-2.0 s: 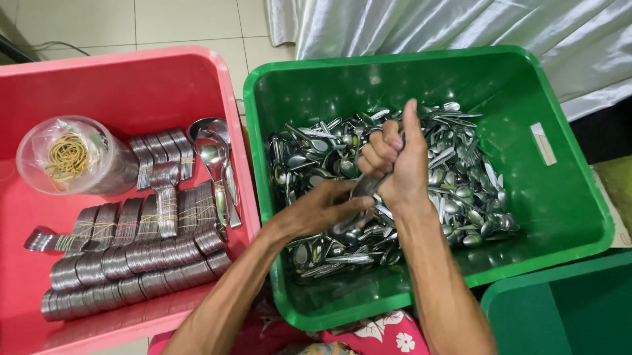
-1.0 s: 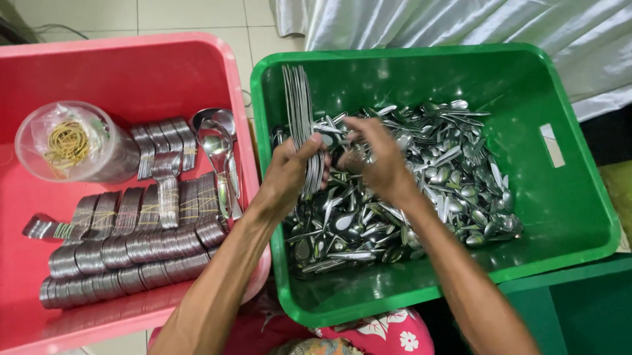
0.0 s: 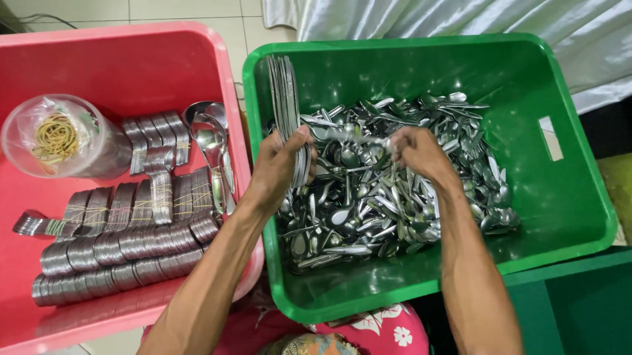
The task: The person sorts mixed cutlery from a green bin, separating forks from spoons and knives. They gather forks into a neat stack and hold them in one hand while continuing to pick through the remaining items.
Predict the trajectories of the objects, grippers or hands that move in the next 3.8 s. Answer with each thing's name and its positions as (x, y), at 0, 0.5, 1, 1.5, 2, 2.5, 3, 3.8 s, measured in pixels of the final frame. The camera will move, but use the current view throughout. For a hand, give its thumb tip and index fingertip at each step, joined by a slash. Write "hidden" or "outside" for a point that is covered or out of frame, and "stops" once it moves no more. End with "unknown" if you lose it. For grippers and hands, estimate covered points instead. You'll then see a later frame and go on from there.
right hand: (401, 143)/(390, 146) (438, 130)/(456, 121) (311, 210)/(325, 181) (352, 147)/(382, 133) (311, 195)/(346, 212) (303, 191)/(317, 200) (409, 146)/(408, 137) (402, 124)/(404, 127)

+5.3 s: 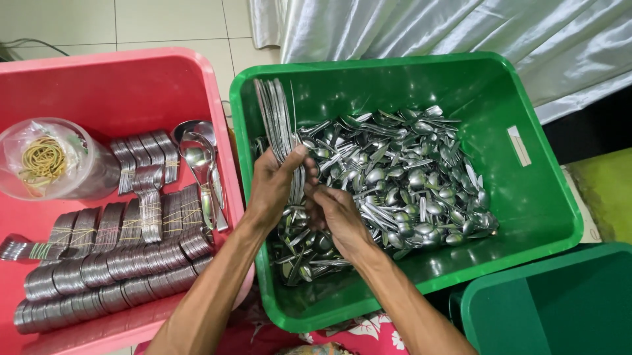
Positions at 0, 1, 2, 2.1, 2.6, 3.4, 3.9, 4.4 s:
stack of steel forks: (285, 146) (344, 179) (337, 171) (340, 174) (354, 179) (333, 167) stops
left hand: (302, 147)/(308, 158) (342, 193)/(344, 217) (326, 189)/(324, 183) (333, 192)/(328, 184) (354, 217)/(338, 188) (337, 185)/(348, 201) (338, 181)/(341, 194) (338, 179)/(349, 191)
right hand: (311, 193)/(305, 201) (398, 98)/(369, 136) (351, 115)/(355, 143) (355, 114)/(357, 147) (376, 117)/(385, 145) (368, 119)/(348, 108) (367, 126)/(357, 108) (368, 125)/(363, 109)

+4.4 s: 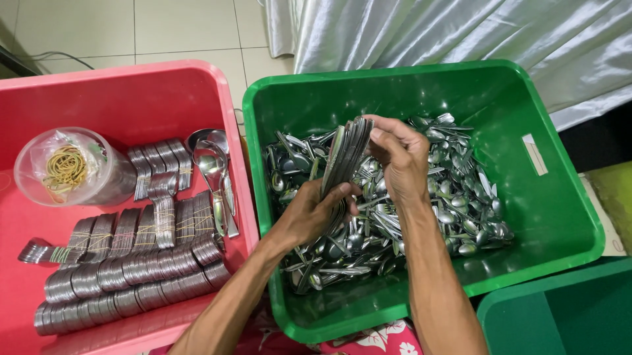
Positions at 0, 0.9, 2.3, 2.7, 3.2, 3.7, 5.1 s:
stack of steel forks: (342, 171) (343, 172) (352, 185) (352, 187) (353, 189) (346, 201) (331, 172)
left hand: (345, 186)/(356, 198) (346, 185)/(357, 201) (349, 199)/(361, 198) (351, 202)/(360, 201) (351, 198)/(361, 200) (358, 203)/(355, 229) (343, 184)/(345, 203)
right hand: (374, 133)/(370, 117) (374, 135)/(367, 117) (384, 174)/(382, 161) (385, 177)/(382, 165) (398, 172)/(383, 163) (389, 113)/(376, 156) (340, 147)/(337, 133)

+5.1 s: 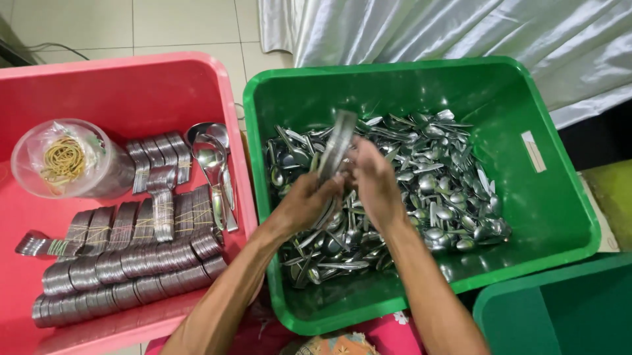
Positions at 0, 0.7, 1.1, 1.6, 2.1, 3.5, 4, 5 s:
stack of steel forks: (331, 168) (342, 189) (346, 184) (299, 146) (279, 144) stops
left hand: (342, 180)/(344, 200) (344, 211)/(330, 207) (351, 206)/(338, 207) (309, 163)/(317, 165) (291, 153)/(303, 155) stops
right hand: (340, 143)/(336, 129) (369, 127)/(374, 154) (370, 121)/(375, 151) (368, 146)/(362, 150) (367, 184)/(367, 179) (418, 135)/(419, 141) (327, 198)/(328, 200) (371, 165)/(368, 167)

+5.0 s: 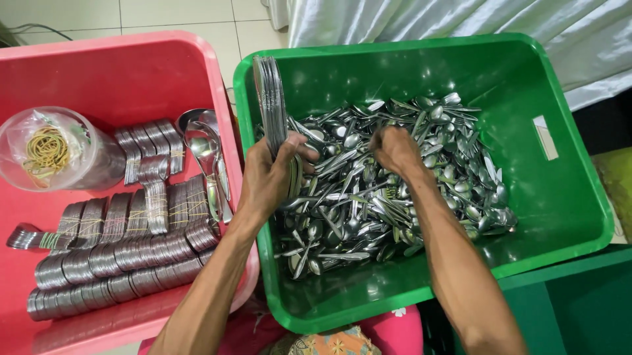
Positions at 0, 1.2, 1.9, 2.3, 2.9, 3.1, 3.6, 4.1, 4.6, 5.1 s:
right hand: (375, 150)/(372, 152) (437, 119)/(438, 120) (370, 151)/(366, 130) (358, 152)/(359, 142) (359, 180)/(347, 148) (367, 158)/(372, 143) (351, 191)/(357, 198) (370, 172)/(373, 172) (374, 170)/(383, 162) (357, 197)/(355, 183)

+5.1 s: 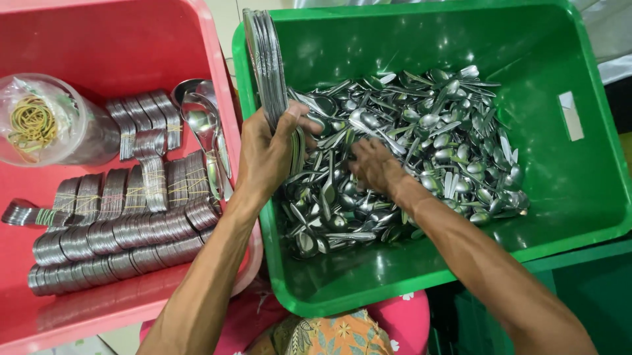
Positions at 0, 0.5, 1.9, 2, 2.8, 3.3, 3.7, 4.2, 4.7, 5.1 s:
stack of steel forks: (273, 91) (272, 91) (276, 94) (276, 92) (276, 93) (286, 97) (298, 109) (287, 115) (294, 118) (290, 129)
single steel fork: hidden hidden hidden hidden hidden hidden (442, 146) (331, 118) hidden hidden
handful of mixed cutlery: hidden hidden hidden hidden (448, 103) (444, 118) stops
left hand: (294, 109)/(307, 113) (293, 109)/(308, 113) (296, 110)/(309, 114) (298, 110)/(311, 114) (296, 111)/(313, 116) (303, 114)/(316, 119) (318, 122)/(329, 127) (302, 111)/(316, 113) (311, 119)/(324, 125) (306, 122)/(316, 129)
right hand: (361, 180)/(359, 165) (367, 166)/(368, 152) (409, 207)/(387, 166) (393, 178)/(378, 146) (436, 130)/(454, 121) (405, 210)/(410, 208) (441, 164)/(449, 173) (337, 168)/(341, 163) (365, 164)/(354, 163) (415, 177)/(418, 180)

